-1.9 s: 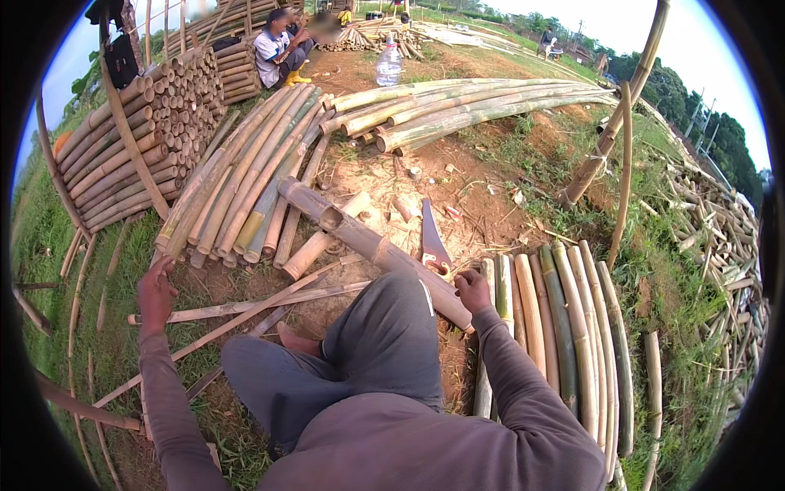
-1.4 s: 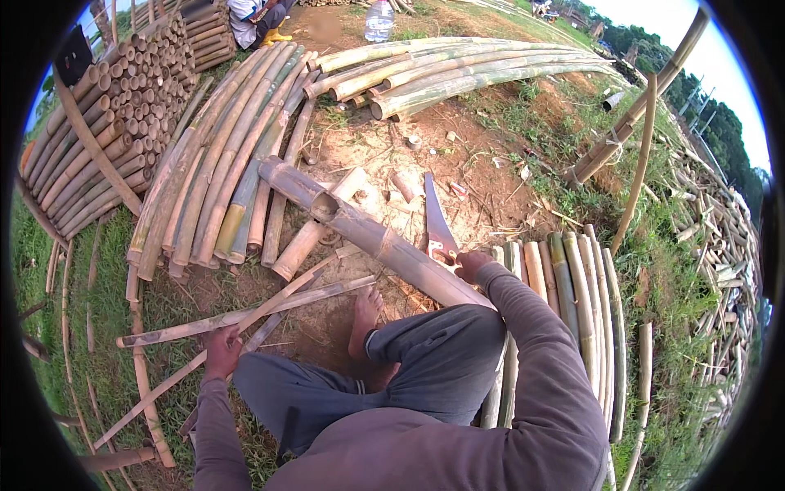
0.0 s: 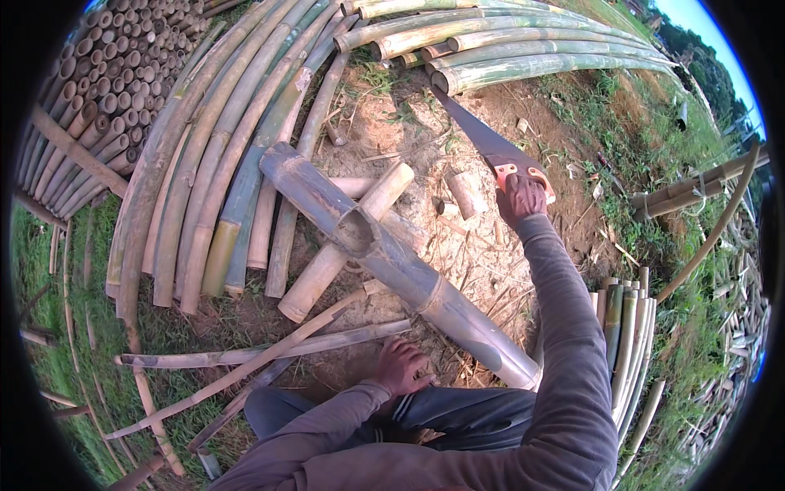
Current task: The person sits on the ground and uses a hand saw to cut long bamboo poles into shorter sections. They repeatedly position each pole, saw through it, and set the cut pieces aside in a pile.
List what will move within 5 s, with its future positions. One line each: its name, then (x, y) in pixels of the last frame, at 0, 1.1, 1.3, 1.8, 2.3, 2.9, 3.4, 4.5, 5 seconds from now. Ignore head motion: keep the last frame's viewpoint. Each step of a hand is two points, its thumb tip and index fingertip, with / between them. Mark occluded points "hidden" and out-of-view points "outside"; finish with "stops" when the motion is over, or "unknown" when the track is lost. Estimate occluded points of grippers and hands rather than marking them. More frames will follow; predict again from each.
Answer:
hand saw with orange handle: (493, 147) (507, 292) stops
long green bamboo pole: (558, 64) (558, 64) (558, 64) (553, 70) (606, 138) (510, 256) (428, 287) (275, 294) (301, 284)
left hand: (433, 377)/(428, 359) (359, 201)/(344, 179) (405, 235)/(392, 207) (409, 241)/(388, 214) (410, 239)/(398, 209) (301, 391)/(302, 372) (181, 423)/(195, 407) (117, 440)/(126, 413) (127, 396)/(133, 375)
right hand: (497, 192)/(508, 186) (479, 145)/(490, 153) (467, 98)/(474, 115) (472, 67)/(470, 72) (546, 180)/(539, 190) (348, 399)/(347, 405) (514, 241)/(489, 227) (458, 183)/(442, 171) (253, 350)/(260, 338)

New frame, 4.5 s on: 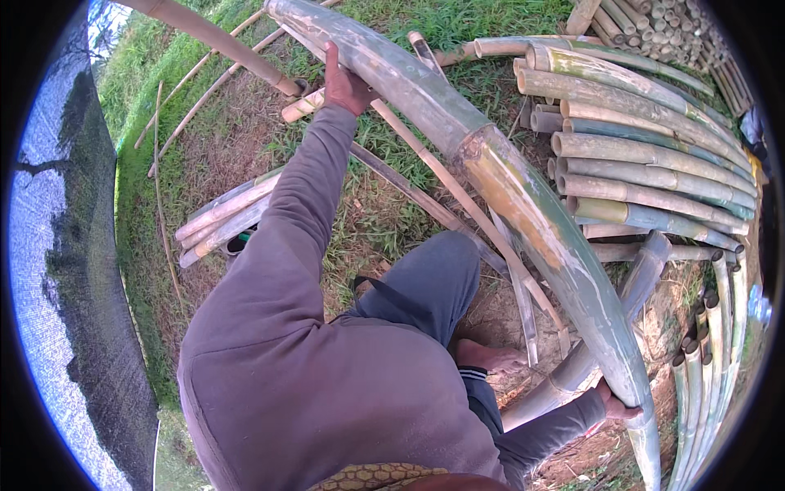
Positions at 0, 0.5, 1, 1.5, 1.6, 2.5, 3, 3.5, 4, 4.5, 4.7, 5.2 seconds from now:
long green bamboo pole: (546, 233) (592, 295) (571, 245) (577, 259) stops
thin bamboo measuring strip: (460, 194) (460, 194) (460, 194) (418, 160) (419, 156) (422, 114) (443, 112) (504, 142) (529, 168) (538, 173) (536, 169) (522, 164)
left hand: (334, 46)/(368, 53) (404, 60)/(427, 65) (431, 83)/(420, 88) (403, 125)/(400, 133) (401, 124)/(403, 130) (395, 78)/(399, 79) (409, 72)/(411, 72) (566, 231)/(582, 218) (574, 242)/(590, 238) (555, 247)/(593, 230) (548, 240)/(586, 223) (555, 252)/(590, 236)
right hand: (643, 404)/(644, 382) (555, 275)/(540, 256) (514, 312)/(537, 299) (516, 306)/(526, 293) (519, 312)/(532, 297) (544, 297)/(559, 274) (562, 294)/(576, 273) (583, 259)/(593, 246) (563, 402)/(569, 407) (501, 427)/(502, 435) (498, 420)/(496, 428) (538, 448)/(535, 449)

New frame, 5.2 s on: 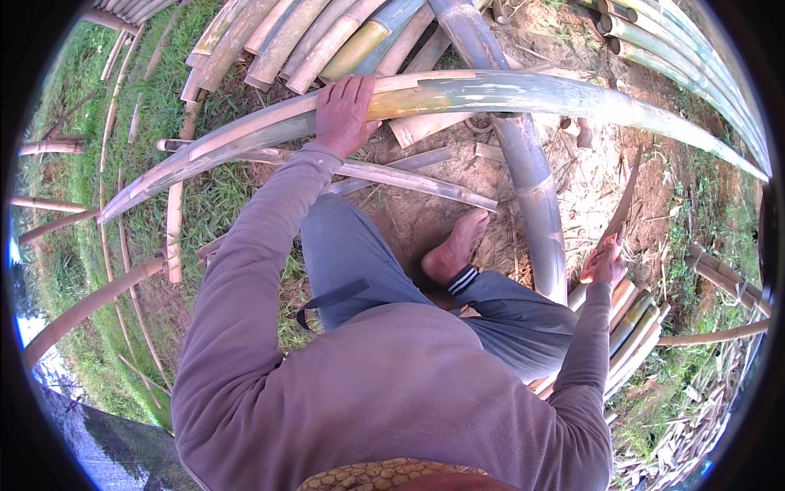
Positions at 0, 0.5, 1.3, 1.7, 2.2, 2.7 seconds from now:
hand saw with orange handle: (617, 221) (467, 218) (453, 219) (453, 222) (454, 221) (471, 220)
thin bamboo measuring strip: (282, 112) (265, 113) stops
right hand: (605, 253)/(606, 255) (467, 303)/(491, 278) (455, 306)/(477, 282) (455, 307)/(474, 283) (457, 306)/(475, 284) (471, 316)/(493, 292)

